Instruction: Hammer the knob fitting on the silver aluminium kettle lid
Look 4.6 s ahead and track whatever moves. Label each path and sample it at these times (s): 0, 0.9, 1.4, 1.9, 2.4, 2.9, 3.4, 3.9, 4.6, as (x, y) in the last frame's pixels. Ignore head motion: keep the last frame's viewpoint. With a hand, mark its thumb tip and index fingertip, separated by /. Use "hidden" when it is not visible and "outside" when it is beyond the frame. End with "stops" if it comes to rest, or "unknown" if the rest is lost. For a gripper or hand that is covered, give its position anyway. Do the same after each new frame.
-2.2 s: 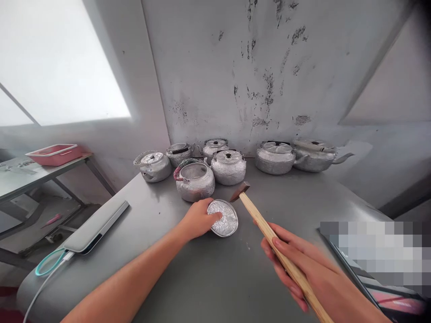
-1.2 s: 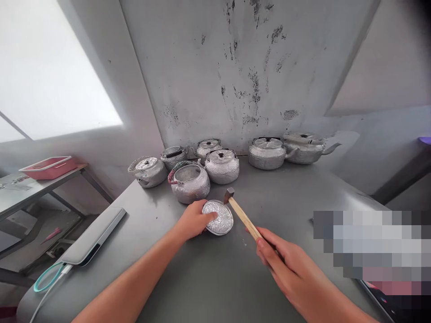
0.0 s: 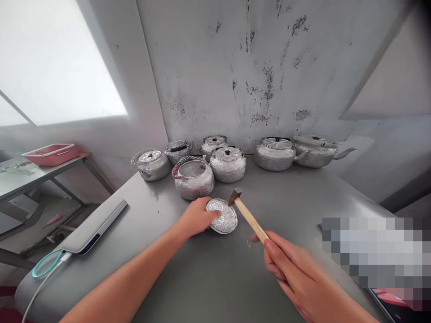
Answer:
left hand: (219, 212)/(216, 211) (218, 211)/(216, 211) (218, 211)/(217, 211) (218, 212)/(221, 197) (232, 238)/(223, 199) stops
right hand: (263, 237)/(257, 250) (261, 243)/(266, 265) (263, 245)/(272, 273) (264, 244)/(255, 224) (264, 247)/(254, 228) (263, 241)/(255, 226) stops

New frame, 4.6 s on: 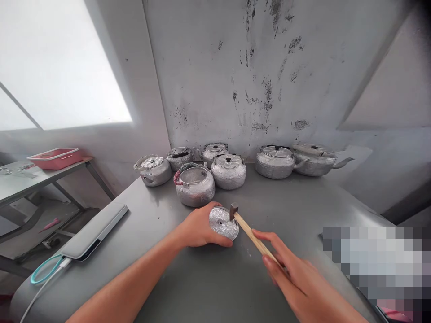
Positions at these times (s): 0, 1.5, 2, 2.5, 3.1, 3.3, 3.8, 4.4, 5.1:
right hand: (265, 253)/(256, 234) (268, 251)/(255, 262) (266, 251)/(259, 269) (267, 254)/(259, 272) (266, 255)/(268, 281) (267, 253)/(278, 284) (264, 257)/(274, 283) (268, 255)/(274, 278) (270, 254)/(270, 276)

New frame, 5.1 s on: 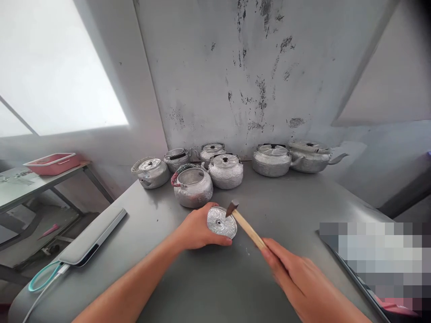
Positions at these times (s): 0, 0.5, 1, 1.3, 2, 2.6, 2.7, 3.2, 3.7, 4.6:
wooden-handled hammer: (267, 251) (268, 252) (275, 243) (281, 244) (283, 247) (275, 249) (275, 249) (273, 252) (268, 256) (268, 256)
left hand: (231, 246)/(222, 211) (231, 246)/(222, 210) (230, 249)/(222, 207) (227, 249)/(225, 204) (229, 240)/(221, 201) (236, 251)/(221, 210) (236, 252)/(221, 209) (237, 252)/(220, 213) stops
right hand: (267, 253)/(267, 276) (266, 251)/(268, 272) (269, 241)/(273, 264) (276, 235)/(263, 238) (277, 235)/(261, 233) (266, 239)/(272, 264) (267, 240)/(273, 266) (266, 244)/(267, 267) (261, 244)/(264, 271) (257, 253)/(249, 253)

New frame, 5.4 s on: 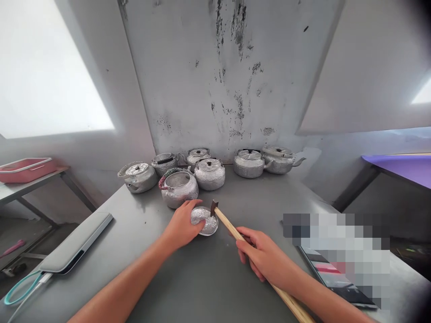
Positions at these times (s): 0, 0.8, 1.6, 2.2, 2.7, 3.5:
wooden-handled hammer: (253, 252) (254, 288) (237, 267) (239, 261) (253, 254) (241, 244)
left hand: (201, 220)/(202, 202) (212, 214)/(213, 218) (201, 217)/(199, 205) (201, 217)/(199, 205) (201, 208)/(198, 201) (203, 211)/(202, 205)
right hand: (236, 239)/(235, 249) (227, 265)/(228, 260) (223, 242)/(219, 244) (229, 239)/(225, 250) (233, 236)/(242, 254) (236, 244)/(238, 259)

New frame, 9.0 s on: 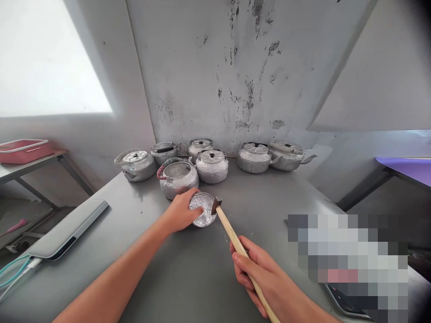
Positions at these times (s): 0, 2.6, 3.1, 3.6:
right hand: (233, 249)/(235, 261) (231, 255)/(242, 283) (231, 256)/(243, 279) (237, 248)/(247, 275)

